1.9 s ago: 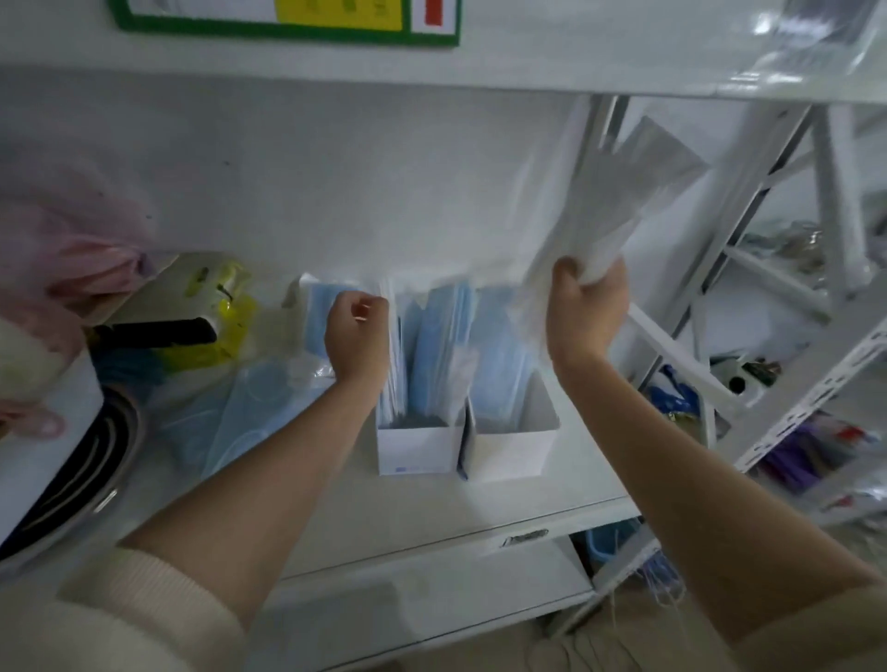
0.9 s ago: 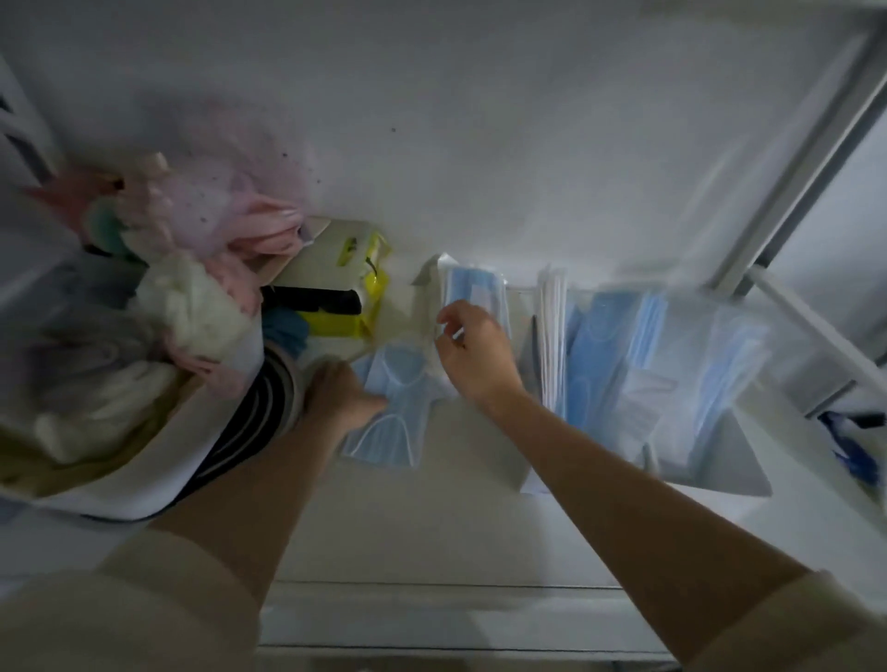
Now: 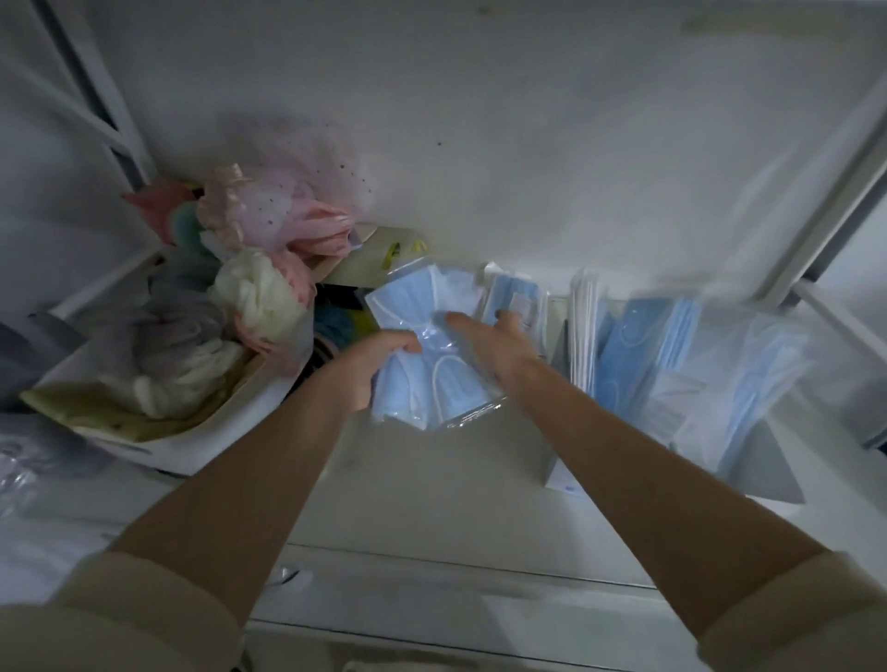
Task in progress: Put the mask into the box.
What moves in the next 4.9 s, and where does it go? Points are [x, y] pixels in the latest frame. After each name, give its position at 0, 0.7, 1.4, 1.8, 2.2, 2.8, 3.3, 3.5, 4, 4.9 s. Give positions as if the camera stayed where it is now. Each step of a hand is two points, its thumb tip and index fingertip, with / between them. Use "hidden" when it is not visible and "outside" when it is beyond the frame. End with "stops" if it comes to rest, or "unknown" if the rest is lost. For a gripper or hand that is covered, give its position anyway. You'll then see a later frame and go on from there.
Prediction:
small bunch of wrapped blue masks: [430, 349] outside [733, 354] [733, 369] [743, 369] hidden hidden hidden hidden hidden
stack of wrapped white masks: [583, 337] [583, 337] [583, 337] [583, 337] [592, 346] [587, 352] [622, 375] [608, 387] [605, 392] [669, 323]
left hand: [430, 352]/[429, 351] [668, 337]/[670, 337] [610, 364]/[576, 327] [597, 369]/[576, 336] [591, 343]/[568, 343] [559, 377]/[569, 349] [584, 381]/[576, 367] [586, 391]/[579, 364] [592, 393]/[576, 357] [636, 314]/[626, 289]
right hand: [437, 316]/[478, 318] outside [709, 386]/[707, 389] [703, 398]/[710, 385] [705, 384]/[734, 359] [557, 334]/[586, 319] [633, 335]/[630, 338] [599, 351]/[605, 355] [590, 376]/[603, 371] [627, 336]/[623, 321]

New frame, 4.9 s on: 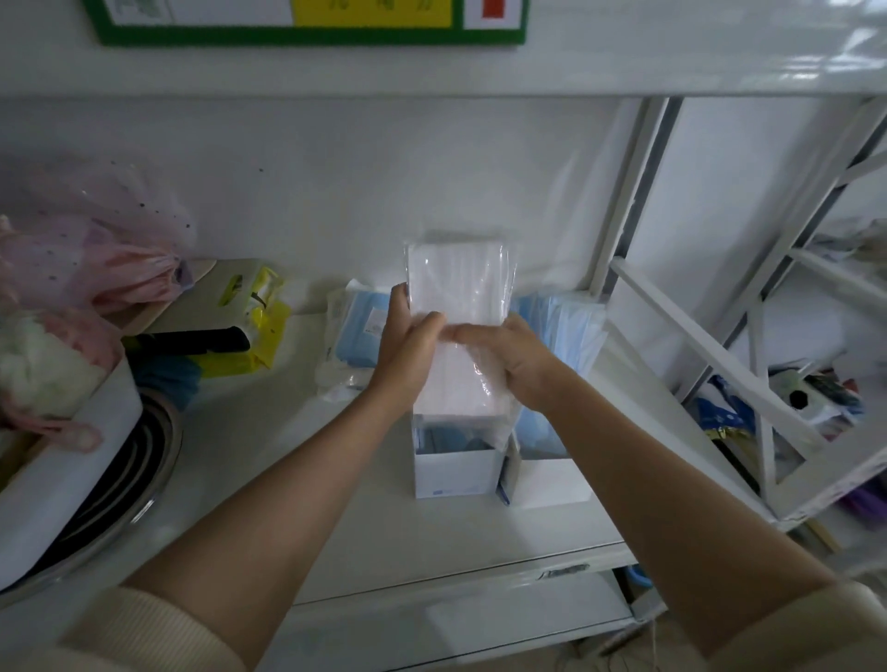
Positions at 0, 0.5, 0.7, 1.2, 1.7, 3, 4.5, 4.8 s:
stack of wrapped white masks: [462, 326] [643, 302] [654, 318] [633, 333] [588, 323] [524, 411] [550, 445] [550, 445]
thick stack of wrapped blue masks: [565, 339] [565, 339] [565, 339] [565, 339] [565, 339] [565, 339] [565, 339] [542, 381]
bundle of wrapped blue masks: [485, 343] [485, 343] [485, 343] [523, 336] [474, 344] [445, 348] [470, 335] [470, 335]
left hand: [441, 320]/[435, 297] [507, 346]/[507, 329] [559, 381]/[541, 365] [500, 385]/[521, 370] [501, 395]/[486, 389] [497, 414]/[497, 391] [520, 364]/[515, 366] [575, 393]/[527, 357]
right hand: [435, 342]/[442, 326] [611, 301]/[611, 295] [612, 323]/[615, 312] [588, 328]/[595, 314] [559, 321]/[560, 316] [498, 389]/[502, 390] [602, 360]/[599, 336] [588, 374]/[569, 374]

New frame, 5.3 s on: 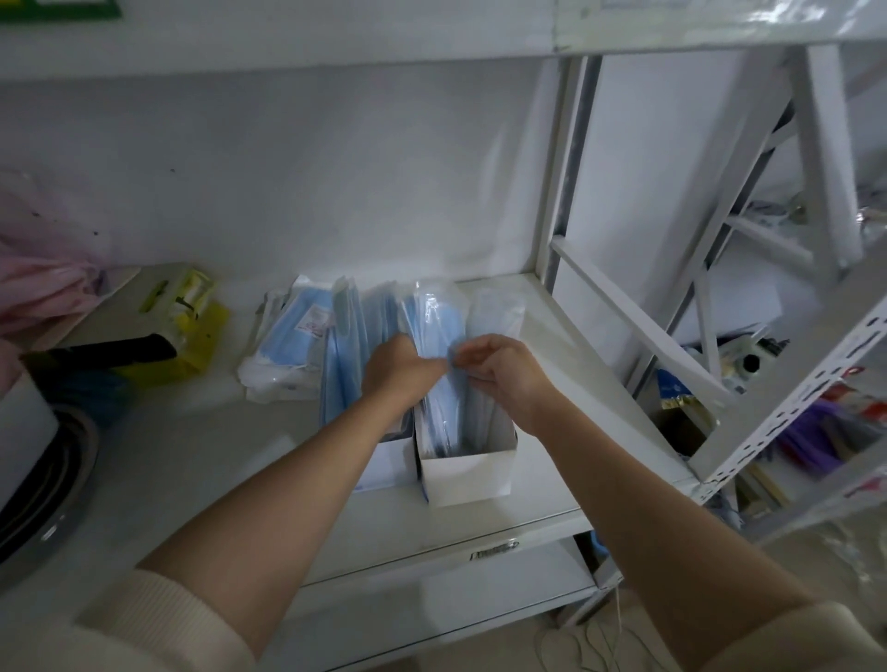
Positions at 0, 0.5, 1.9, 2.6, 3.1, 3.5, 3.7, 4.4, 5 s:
thick stack of wrapped blue masks: [441, 363] [417, 335] [225, 350] [229, 377] [250, 393] [244, 393] [257, 388] [278, 383] [259, 383]
bundle of wrapped blue masks: [371, 330] [371, 330] [371, 330] [371, 330] [371, 330] [371, 330] [359, 339] [364, 349] [358, 347]
left hand: [445, 363]/[428, 364] [415, 308]/[417, 308] [333, 399]/[341, 389] [343, 386]/[334, 382] [336, 386]/[336, 377] [333, 374]/[334, 382] [372, 372]/[337, 377] [363, 383]/[337, 371] [373, 360]/[343, 372]
right hand: [488, 382]/[457, 357] [438, 344]/[437, 332] [356, 328]/[351, 304] [338, 380]/[357, 352] [344, 393]/[368, 370] [335, 376]/[350, 366] [382, 353]/[395, 303] [372, 358]/[374, 357] [352, 338]/[344, 354]

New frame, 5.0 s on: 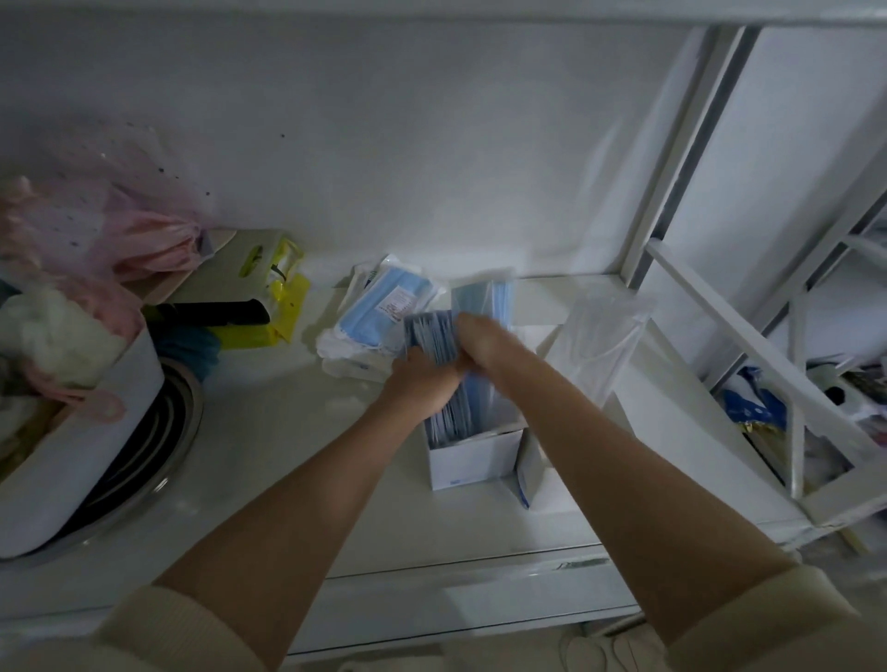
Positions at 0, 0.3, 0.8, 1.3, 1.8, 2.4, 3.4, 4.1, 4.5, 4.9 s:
thick stack of wrapped blue masks: [441, 374] [477, 376] stops
wrapped white mask: hidden hidden hidden [464, 365] [452, 367] [473, 368] [503, 370] [564, 286] [706, 311] [682, 343]
bundle of wrapped blue masks: [485, 339] [490, 351] [467, 339] [499, 329] [497, 320] stops
left hand: [476, 351]/[433, 358] [443, 381]/[415, 315] [492, 371]/[459, 378] [441, 351]/[428, 375] [476, 373]/[436, 373] [459, 359]/[439, 369] [500, 361]/[478, 374] [505, 282]/[492, 309] [648, 300]/[633, 272] [563, 350]/[567, 356]
right hand: [457, 326]/[447, 342] [496, 331]/[515, 312] [475, 346]/[472, 349] [467, 318]/[463, 306] [436, 344]/[451, 367] [507, 346]/[496, 266] [509, 326]/[495, 325] [604, 277]/[603, 282] [684, 310]/[683, 290] [664, 338]/[657, 339]

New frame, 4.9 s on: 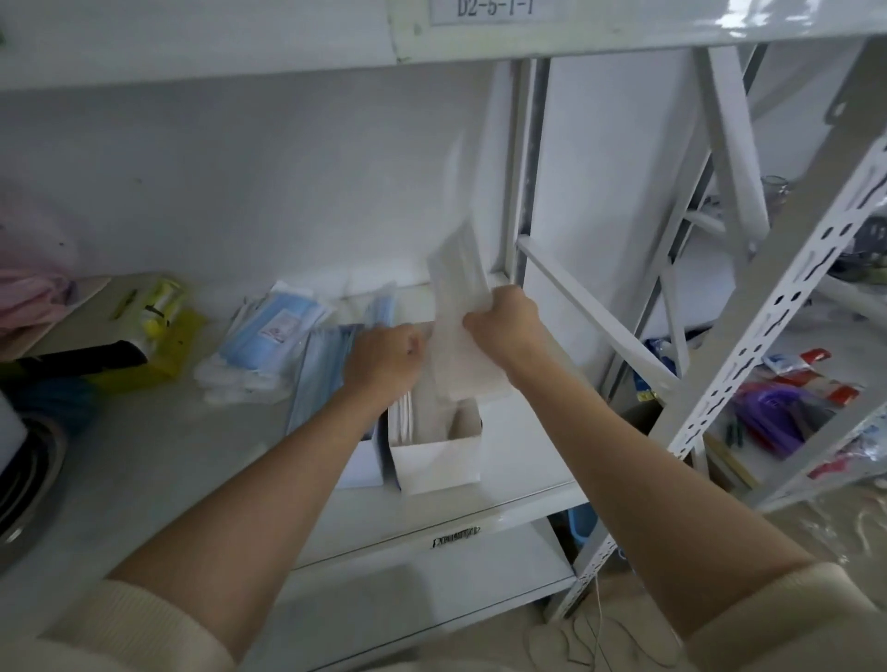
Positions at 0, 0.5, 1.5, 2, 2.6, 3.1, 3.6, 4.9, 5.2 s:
thin bunch of wrapped white masks: [430, 342] [430, 342] [430, 342] [452, 338] [438, 354] [442, 357] [418, 332] [428, 404] hidden
wrapped white mask: [464, 319] [420, 380] [420, 386] [407, 407] [407, 407] [407, 407] hidden hidden hidden
left hand: [410, 343]/[419, 349] [404, 374]/[398, 362] [422, 374]/[395, 365] [398, 373]/[419, 352] [411, 378]/[404, 392] [409, 375]/[404, 386] [408, 378]/[400, 382] [400, 373]/[399, 366] [363, 349]/[368, 346]
right hand: [478, 319]/[477, 320] [429, 369]/[427, 364] [421, 384]/[433, 351] [419, 369]/[421, 368] [446, 351]/[454, 357] [446, 316]/[506, 297] [436, 329]/[439, 327] [416, 355]/[421, 362] [384, 328]/[391, 319]

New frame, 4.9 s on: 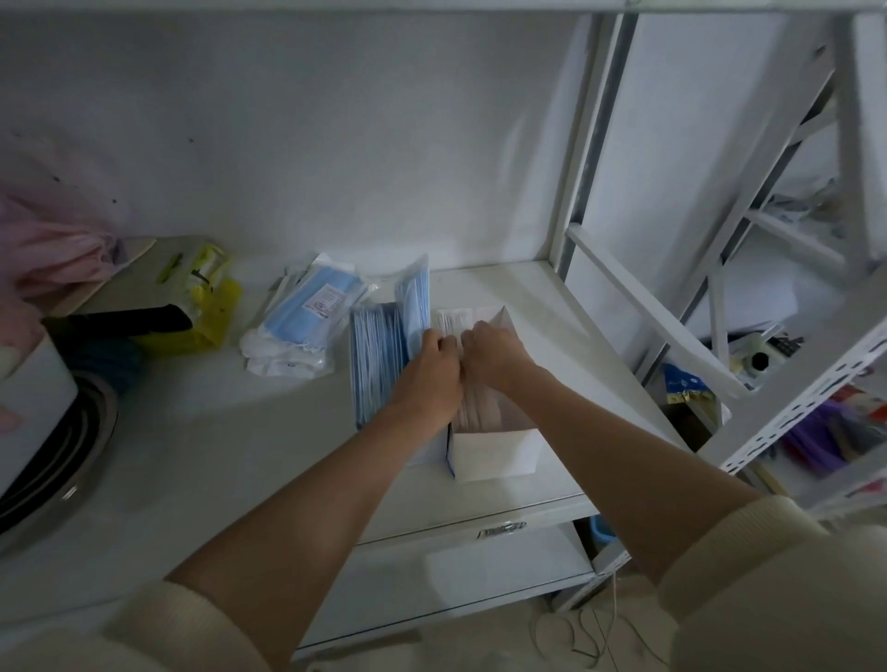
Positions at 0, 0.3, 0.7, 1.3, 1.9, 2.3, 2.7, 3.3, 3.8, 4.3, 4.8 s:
bundle of wrapped blue masks: [414, 312] [424, 315] [406, 326] [412, 337] [410, 372] [411, 368] [405, 366] hidden hidden hidden hidden
single wrapped blue mask: hidden hidden hidden hidden hidden hidden [422, 365] [449, 295] [455, 302] [423, 350] [414, 370]
left hand: [455, 360]/[451, 352] [422, 332]/[425, 330] [410, 380]/[387, 337] [387, 371]/[388, 345] [392, 364]/[384, 349] [380, 374]/[390, 337] [382, 370]/[390, 344] [438, 297]/[431, 282] [412, 364]/[411, 357] [397, 357]/[389, 331] [382, 364]/[361, 321]
right hand: [471, 343]/[472, 350] [443, 312]/[448, 303] [404, 340]/[410, 339] [413, 340]/[420, 346] [396, 369]/[405, 374] [418, 357]/[420, 360] [420, 342]/[418, 347] [483, 292]/[485, 295] [466, 302]/[458, 293] [432, 339]/[437, 324] [382, 365]/[404, 358]

